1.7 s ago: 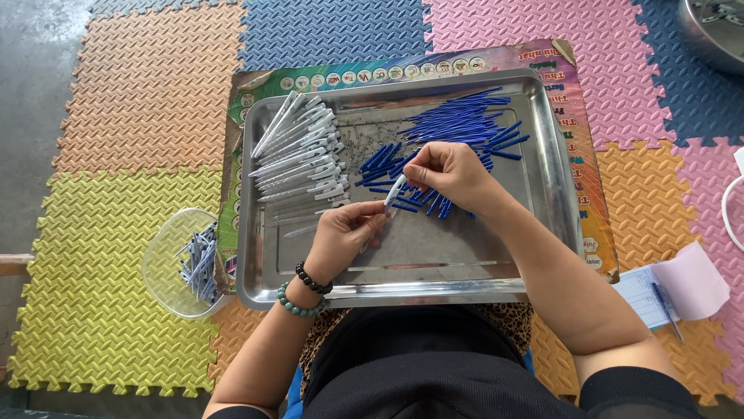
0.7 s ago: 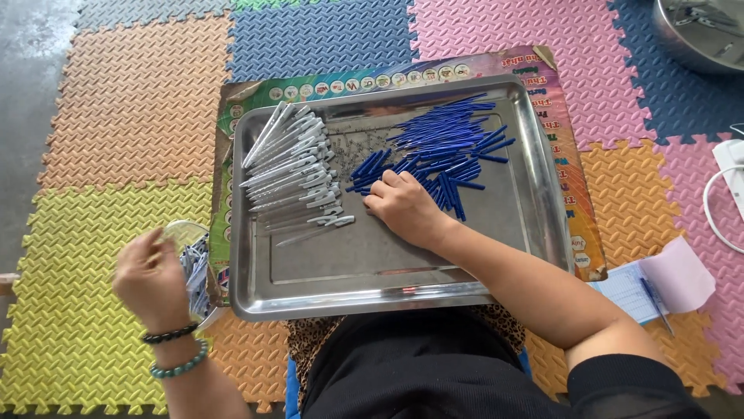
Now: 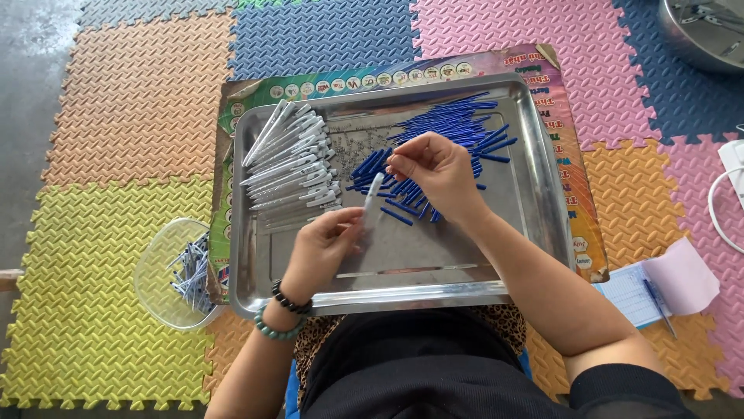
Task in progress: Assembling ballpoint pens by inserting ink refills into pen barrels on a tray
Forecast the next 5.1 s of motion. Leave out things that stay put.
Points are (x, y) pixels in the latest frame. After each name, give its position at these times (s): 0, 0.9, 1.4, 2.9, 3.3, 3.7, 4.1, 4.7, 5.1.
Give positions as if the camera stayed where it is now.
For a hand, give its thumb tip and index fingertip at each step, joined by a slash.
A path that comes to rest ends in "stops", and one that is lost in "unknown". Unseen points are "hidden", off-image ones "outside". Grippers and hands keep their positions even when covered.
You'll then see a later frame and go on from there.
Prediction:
white and clear pen barrel: (369, 206) (372, 203) (370, 204) (374, 206) (353, 203) (342, 206) (352, 210) (363, 211) (368, 212)
left hand: (358, 229)/(362, 211) (370, 223)/(372, 206) (370, 222)/(372, 206) (371, 228)/(373, 205) (366, 224)/(361, 202) (369, 225)/(361, 201) (372, 230)/(366, 203) (373, 231)/(375, 202) (374, 230)/(378, 203)
right hand: (395, 161)/(394, 155) (400, 161)/(400, 156) (396, 172)/(395, 168) (406, 170)/(388, 171) (399, 189)/(396, 184) (394, 207)/(400, 202) (399, 179)/(394, 180) (409, 170)/(400, 166) (410, 165)/(405, 161)

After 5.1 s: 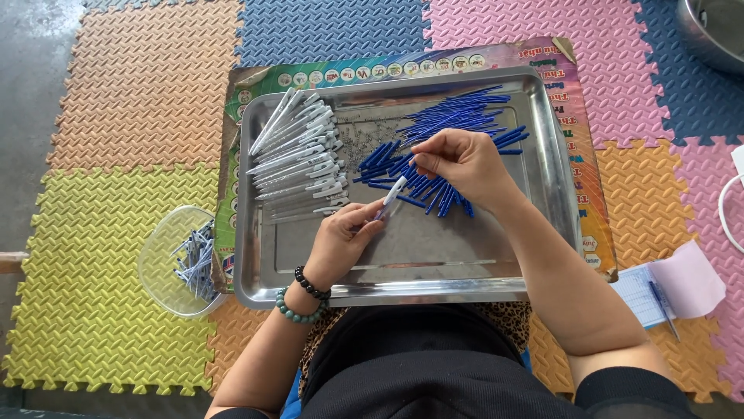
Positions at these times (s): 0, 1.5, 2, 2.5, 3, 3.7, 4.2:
white and clear pen barrel: (386, 204) (179, 159) hidden hidden hidden hidden hidden
clear plastic container: (183, 262) (183, 262) (234, 174) (152, 70) (378, 104) hidden hidden
bunch of assembled pens: (196, 262) (196, 262) (247, 181) (167, 79) (364, 142) (471, 91) (580, 39)
blue pen plunger: (410, 170) (170, 129) hidden hidden hidden hidden hidden
left hand: (380, 224)/(386, 197) (190, 186)/(181, 168) (244, 216)/(254, 215) (146, 156)/(96, 118) (318, 182)/(308, 151) (241, 334)/(248, 260) (208, 313)/(224, 263)
right hand: (420, 159)/(416, 154) (470, 152)/(466, 124) (512, 154)/(510, 139) (411, 159)/(422, 72) (464, 153)/(452, 101) unknown

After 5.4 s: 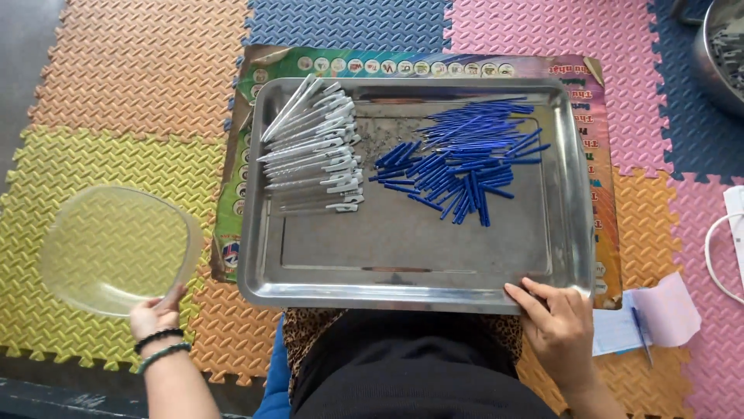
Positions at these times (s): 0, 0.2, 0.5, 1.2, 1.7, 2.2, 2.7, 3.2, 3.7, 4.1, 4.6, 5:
clear plastic container: (121, 250) (159, 252) (190, 258) (213, 260) stops
white and clear pen barrel: (319, 209) (319, 209) (319, 209) (319, 209) (350, 215) (357, 211) (440, 214) (435, 221) (433, 214) stops
left hand: (154, 302)/(159, 298) (188, 301)/(196, 301) (214, 301)/(228, 298) (294, 205)/(312, 192) (343, 213)/(340, 205) (353, 213)/(358, 199) (435, 216)/(444, 191) (430, 221)/(444, 198) (429, 211)/(440, 190) stops
right hand: (520, 307)/(511, 286) (520, 307)/(509, 285) (506, 323)/(505, 280) (434, 137)/(442, 132) (430, 142)/(434, 143) (470, 190)/(466, 181) (476, 175)/(471, 171) (470, 180)/(464, 178) (518, 146)/(515, 139) (515, 146)/(516, 144) (505, 158)/(509, 151) (506, 152)/(501, 148)

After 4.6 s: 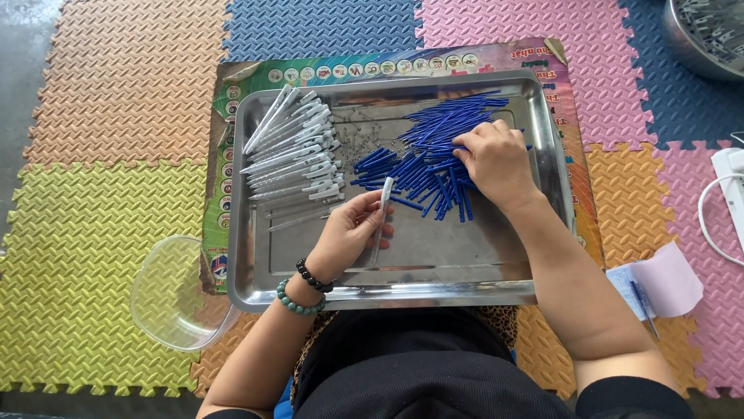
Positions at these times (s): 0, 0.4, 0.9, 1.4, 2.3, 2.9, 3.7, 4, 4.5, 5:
white and clear pen barrel: (381, 215) (383, 215) (387, 225) (376, 204) (395, 230) (404, 232) (401, 232) (400, 233) (329, 236) (278, 275)
thin blue ink refill: (439, 150) (424, 159) (418, 176) hidden hidden hidden hidden hidden hidden hidden
blue pen plunger: hidden hidden hidden (396, 199) (421, 170) (420, 180) (409, 192) (411, 193) (354, 223) (345, 255)
left hand: (380, 212)/(387, 192) (382, 212)/(389, 191) (389, 222)/(397, 202) (375, 207)/(380, 182) (392, 227)/(391, 179) (402, 239)/(409, 197) (398, 235)/(405, 202) (397, 236)/(405, 203) (317, 241)/(341, 223) (310, 222)/(317, 217)
right hand: (455, 150)/(458, 143) (449, 146)/(443, 142) (437, 153)/(428, 149) (408, 199)/(409, 192) (425, 186)/(428, 174) (423, 172)/(421, 157) (413, 185)/(411, 185) (413, 190)/(411, 190) (410, 191)/(406, 184) (408, 149)/(410, 148)

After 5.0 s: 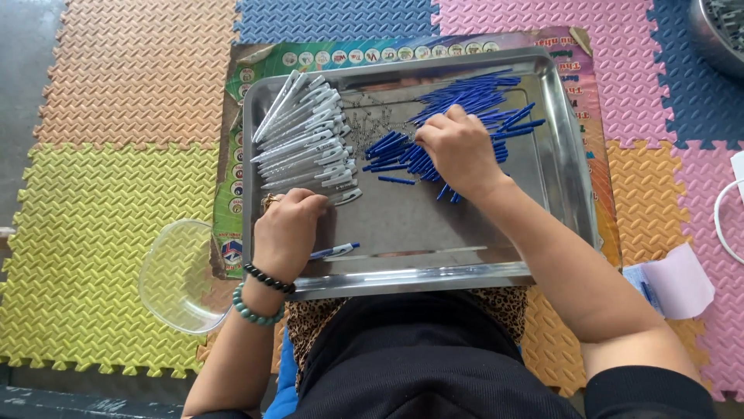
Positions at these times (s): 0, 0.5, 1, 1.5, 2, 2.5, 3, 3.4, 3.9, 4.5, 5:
white and clear pen barrel: (329, 203) (361, 191) (380, 186) (391, 197) (389, 193) (384, 185) (392, 192) (395, 196) (402, 203) (400, 204) (406, 209)
thin blue ink refill: hidden hidden hidden hidden hidden hidden hidden hidden (460, 124) (435, 141) (442, 148)
left hand: (319, 210)/(326, 205) (355, 198)/(360, 186) (381, 197)/(383, 184) (394, 206)/(396, 194) (392, 202)/(394, 189) (390, 195)/(385, 178) (396, 202)/(395, 185) (399, 206)/(398, 188) (407, 216)/(407, 200) (405, 216)/(405, 198) (405, 223)/(409, 206)
right hand: (420, 137)/(422, 136) (423, 136)/(429, 136) (434, 137)/(428, 132) (434, 135)/(436, 132) (428, 134)/(427, 127) (415, 138)/(414, 125) (411, 138)/(410, 127) (405, 151)/(401, 146) (484, 118)/(483, 111) (473, 114)/(466, 117) (469, 120)/(460, 121)

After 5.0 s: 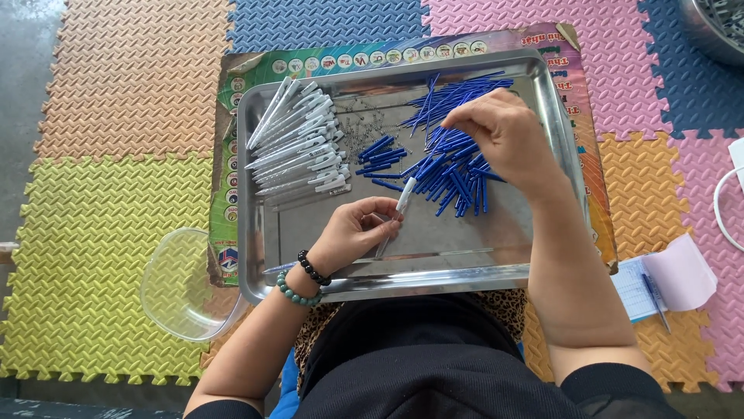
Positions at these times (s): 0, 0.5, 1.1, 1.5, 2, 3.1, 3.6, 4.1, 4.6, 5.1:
white and clear pen barrel: (396, 214) (376, 197) (387, 205) (391, 207) (390, 207) (386, 204) (387, 208) (364, 201) (327, 232) (327, 232)
white and clear pen barrel: hidden hidden hidden hidden hidden (310, 199) (310, 199) (310, 199) (310, 199) (339, 197)
blue pen plunger: hidden hidden (402, 147) (410, 155) (405, 156) (398, 164) (381, 186) (363, 206) (347, 226) (347, 226)
left hand: (396, 229)/(400, 211) (381, 208)/(383, 189) (391, 218)/(391, 199) (393, 219)/(394, 200) (390, 215)/(393, 199) (386, 212)/(389, 196) (388, 216)/(390, 199) (362, 212)/(370, 190) (314, 227)/(318, 218) (333, 204)/(337, 197)
right hand: (453, 125)/(444, 127) (386, 190)/(391, 184) (400, 151)/(401, 126) (412, 141)/(415, 131) (414, 145)/(407, 141) (403, 161)/(399, 167) (402, 162)/(403, 170) (400, 153)/(397, 159) (401, 155)/(392, 156) (399, 152)/(395, 139)

